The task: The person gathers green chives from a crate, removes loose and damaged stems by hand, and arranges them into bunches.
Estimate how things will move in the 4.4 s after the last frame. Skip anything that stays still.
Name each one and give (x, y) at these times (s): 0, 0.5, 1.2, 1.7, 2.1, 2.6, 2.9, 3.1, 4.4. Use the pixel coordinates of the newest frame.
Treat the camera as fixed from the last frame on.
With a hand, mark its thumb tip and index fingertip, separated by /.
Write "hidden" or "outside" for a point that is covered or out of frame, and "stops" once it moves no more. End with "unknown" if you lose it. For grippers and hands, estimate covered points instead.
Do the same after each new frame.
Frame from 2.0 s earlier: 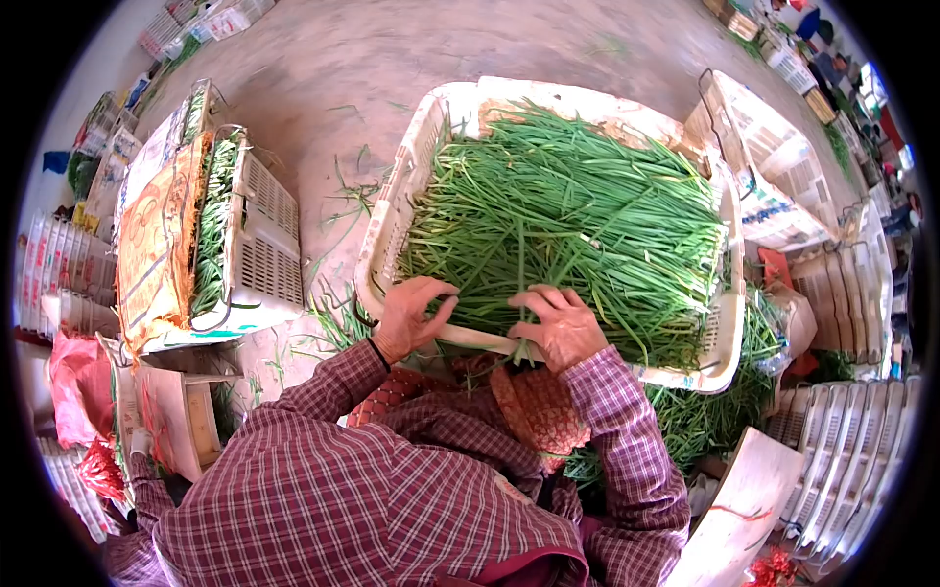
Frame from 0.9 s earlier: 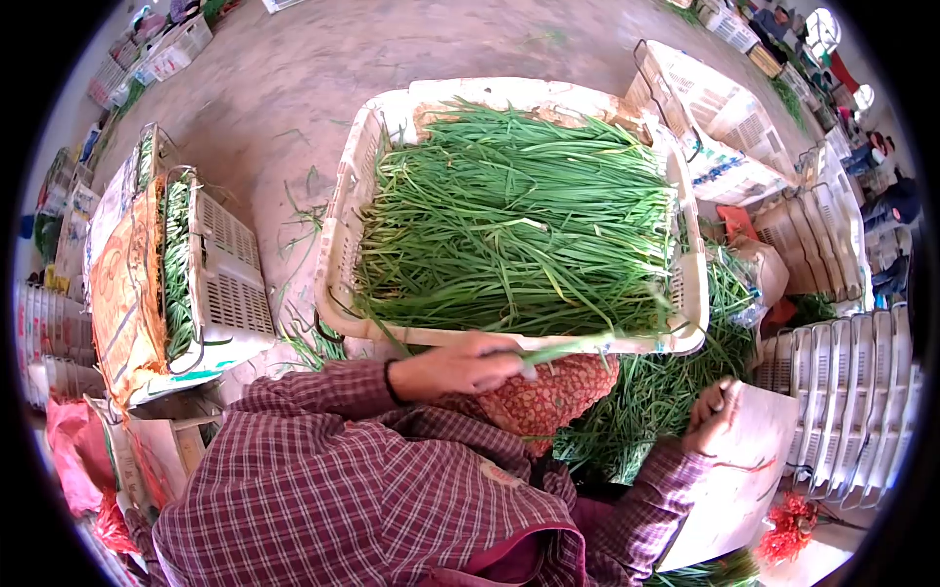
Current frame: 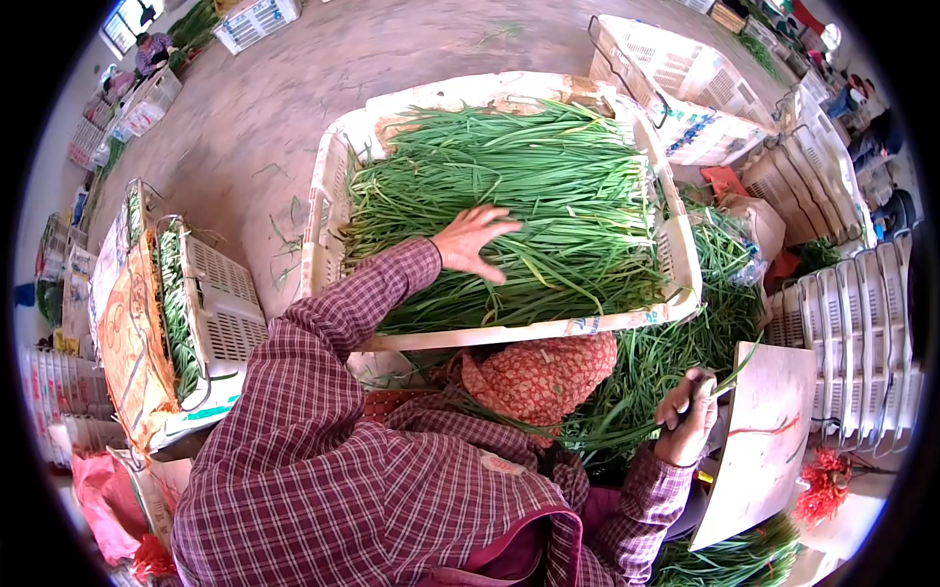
thin green chive stem: (668, 421) (676, 433) (733, 474) (733, 441) (798, 475) hidden hidden hidden hidden
long green chive stalk: hidden (419, 247) (637, 336) (636, 390) (628, 378) (618, 382) (622, 369) (649, 384) (764, 467)
left hand: (498, 284)/(517, 226) (414, 275)/(417, 260) (660, 419)/(666, 384) (677, 454)/(674, 457) (663, 441)/(661, 448) (645, 428)/(640, 428) (655, 412)/(650, 415) (666, 433)/(661, 429) (615, 248)/(623, 203)
right hand: (715, 381)/(691, 375) (730, 394)/(708, 386) (781, 449)/(760, 424) (766, 427)/(753, 410) (810, 469)/(800, 455) (724, 423)/(723, 418) (701, 419)/(710, 397) (740, 423)/(727, 405) (713, 405)/(724, 392)

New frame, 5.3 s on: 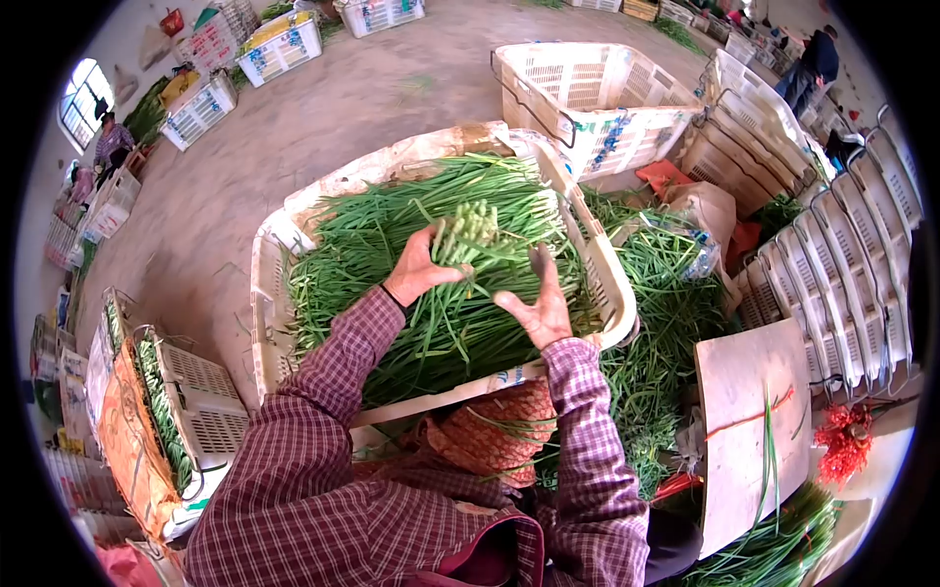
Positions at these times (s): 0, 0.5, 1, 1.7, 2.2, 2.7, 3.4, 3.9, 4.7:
bunch of green chives: (455, 271) (517, 294) (734, 432) (645, 523) (615, 457) (571, 434) (575, 452) (570, 434) (581, 404)
left hand: (467, 273)/(468, 231) (454, 326)/(459, 271) (444, 236)/(473, 182) (563, 567)/(597, 541) (555, 515)/(584, 482) (501, 494)/(541, 436) (523, 510)/(562, 445) (525, 487)/(551, 430) (531, 428)/(557, 380)
right hand: (489, 303)/(546, 243) (602, 245)/(624, 233) (858, 406)/(869, 377) (758, 452)/(766, 403) (656, 497)/(655, 457) (792, 474)/(775, 486) (676, 480)/(700, 476) (733, 483)/(741, 474) (707, 484)/(733, 472)

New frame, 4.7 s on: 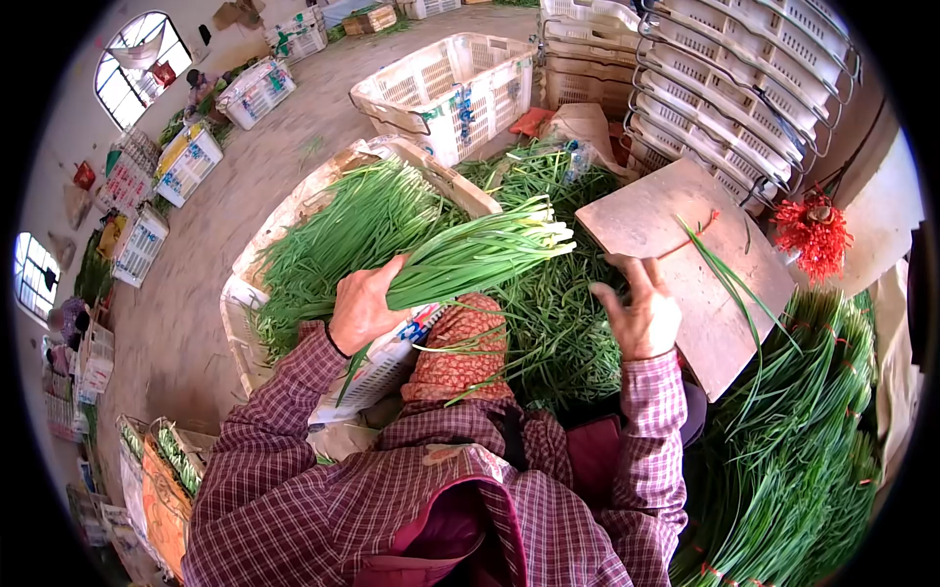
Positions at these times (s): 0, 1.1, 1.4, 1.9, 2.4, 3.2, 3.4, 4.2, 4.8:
bunch of green chives: (438, 269) (459, 278) (469, 286) (453, 264) (437, 261) (420, 254) (416, 248) (424, 256) (424, 260)
left hand: (411, 304)/(406, 256) (407, 286)/(460, 249) (436, 286)/(501, 258) (402, 278)/(449, 231) (395, 279)/(440, 229) (377, 273)/(406, 226) (366, 274)/(396, 223) (380, 279)/(400, 230) (381, 279)/(401, 233)
right hand: (595, 283)/(613, 260) (578, 286)/(596, 265) (563, 302)/(570, 290) (698, 289)/(689, 288) (547, 286)/(573, 268) (637, 279)/(647, 276) (623, 304)/(633, 301) (559, 281)/(576, 270) (583, 292)/(595, 269)

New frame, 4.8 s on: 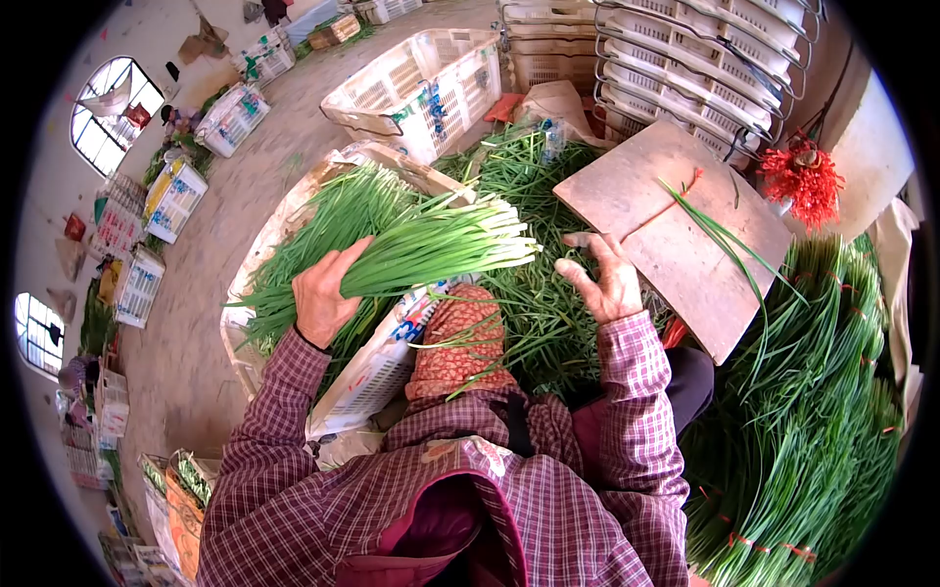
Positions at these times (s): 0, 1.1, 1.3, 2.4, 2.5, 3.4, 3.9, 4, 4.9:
bunch of green chives: (397, 257) (395, 264) (399, 263) (397, 268) (397, 269) (397, 269) (389, 282) (387, 284) (379, 292)
left hand: (359, 282)/(369, 234) (347, 286)/(362, 241) (346, 293)/(367, 242) (359, 288)/(379, 242) (356, 289)/(376, 243) (345, 283)/(374, 236) (358, 280)/(388, 248) (360, 282)/(392, 252) (334, 293)/(372, 261)
right hand: (561, 266)/(571, 242) (586, 276)/(594, 263) (525, 290)/(531, 258) (524, 259)/(536, 261) (551, 249)/(561, 252) (516, 274)/(521, 280) (508, 274)/(518, 264) (484, 288)/(494, 278) (628, 277)/(635, 276)

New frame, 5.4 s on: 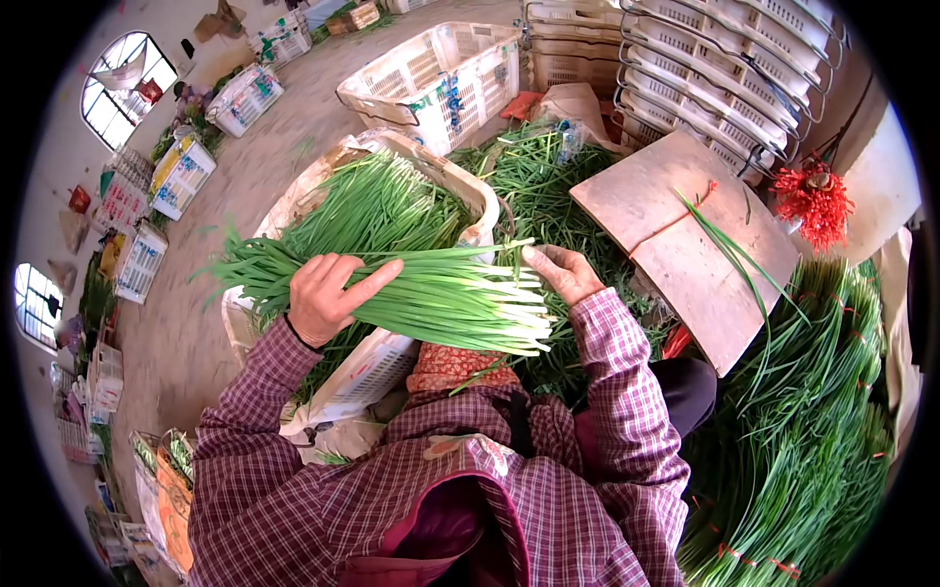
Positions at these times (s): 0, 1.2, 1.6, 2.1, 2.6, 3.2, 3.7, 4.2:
bunch of green chives: (404, 292) (416, 297) (421, 300) (380, 240) (420, 241) (544, 281) (503, 316) (526, 337)
left hand: (361, 283)/(398, 261) (378, 284)/(416, 269) (384, 289)/(427, 273) (365, 294)/(360, 248) (415, 304)/(432, 267) (531, 381)/(517, 249) (484, 226)/(497, 197) (512, 264)/(529, 235)
right hand: (526, 251)/(521, 258) (530, 273)/(541, 253) (541, 254)/(550, 250) (641, 278)/(649, 277) (518, 278)/(543, 232) (549, 245)/(524, 236) (480, 337)/(525, 270) (529, 263)/(555, 198)

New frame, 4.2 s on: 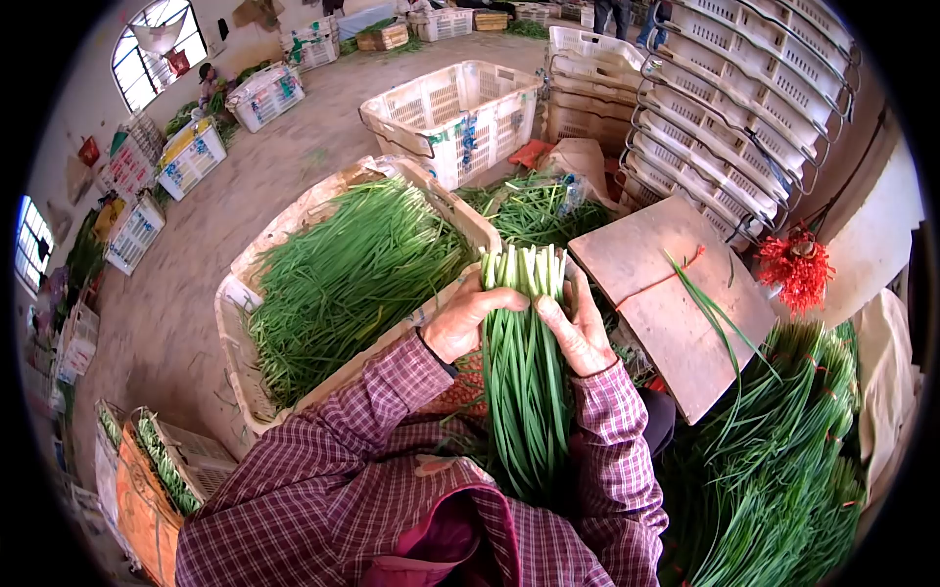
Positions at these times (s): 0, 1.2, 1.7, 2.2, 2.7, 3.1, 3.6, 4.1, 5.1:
bunch of green chives: (524, 367) (479, 367) (494, 376) (488, 376) (494, 366) (385, 277) (483, 348) (491, 375) (434, 255)
left hand: (521, 302)/(538, 278) (465, 252)/(478, 239) (475, 281)/(497, 254) (472, 276)/(483, 261) (458, 237)/(466, 243) (315, 147)/(328, 144) (487, 246)/(507, 243) (509, 295)/(523, 266) (352, 123)/(363, 106)
right hand: (537, 303)/(563, 250) (635, 288)/(636, 270) (502, 306)/(516, 293) (601, 295)/(595, 286) (515, 279)/(520, 283) (618, 252)/(635, 235) (517, 232)/(526, 235) (486, 254)/(536, 193) (567, 341)/(574, 322)

